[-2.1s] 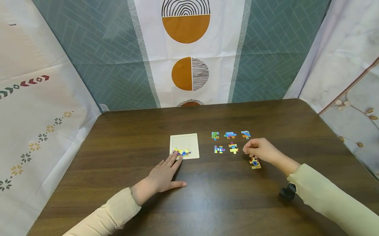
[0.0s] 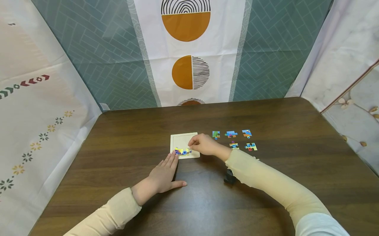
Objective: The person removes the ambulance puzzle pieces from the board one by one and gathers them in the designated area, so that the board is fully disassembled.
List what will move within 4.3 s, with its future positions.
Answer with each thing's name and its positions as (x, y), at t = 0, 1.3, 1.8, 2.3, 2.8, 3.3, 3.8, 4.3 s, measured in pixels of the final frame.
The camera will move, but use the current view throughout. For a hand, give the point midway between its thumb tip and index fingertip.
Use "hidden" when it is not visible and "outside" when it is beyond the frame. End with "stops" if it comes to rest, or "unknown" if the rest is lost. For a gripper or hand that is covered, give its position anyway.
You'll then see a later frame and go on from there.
yellow puzzle piece with blue wheel and side tabs: (185, 152) (185, 152) (185, 153) (185, 151) (191, 150) (207, 149) (222, 153) (235, 161)
right hand: (188, 147) (185, 149) (183, 150) (184, 149) (191, 147) (207, 147) (221, 150) (232, 156)

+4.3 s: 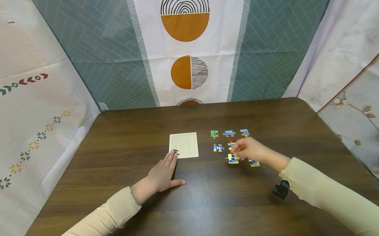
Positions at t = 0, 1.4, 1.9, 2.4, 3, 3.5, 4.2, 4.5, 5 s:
right hand: (231, 155) (233, 153) (220, 152) (201, 147) (189, 143) (181, 146) (178, 149) (177, 149) (176, 147)

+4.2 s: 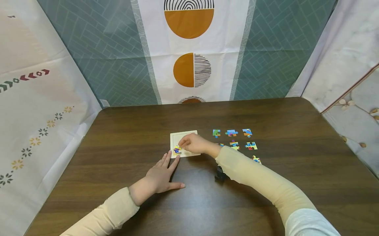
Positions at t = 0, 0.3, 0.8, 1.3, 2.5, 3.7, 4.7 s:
yellow and purple corner puzzle piece: (177, 150) (177, 150) (177, 150) (179, 147) (201, 144) (221, 160) (222, 162)
right hand: (180, 148) (178, 148) (177, 146) (179, 143) (201, 139) (221, 154) (223, 157)

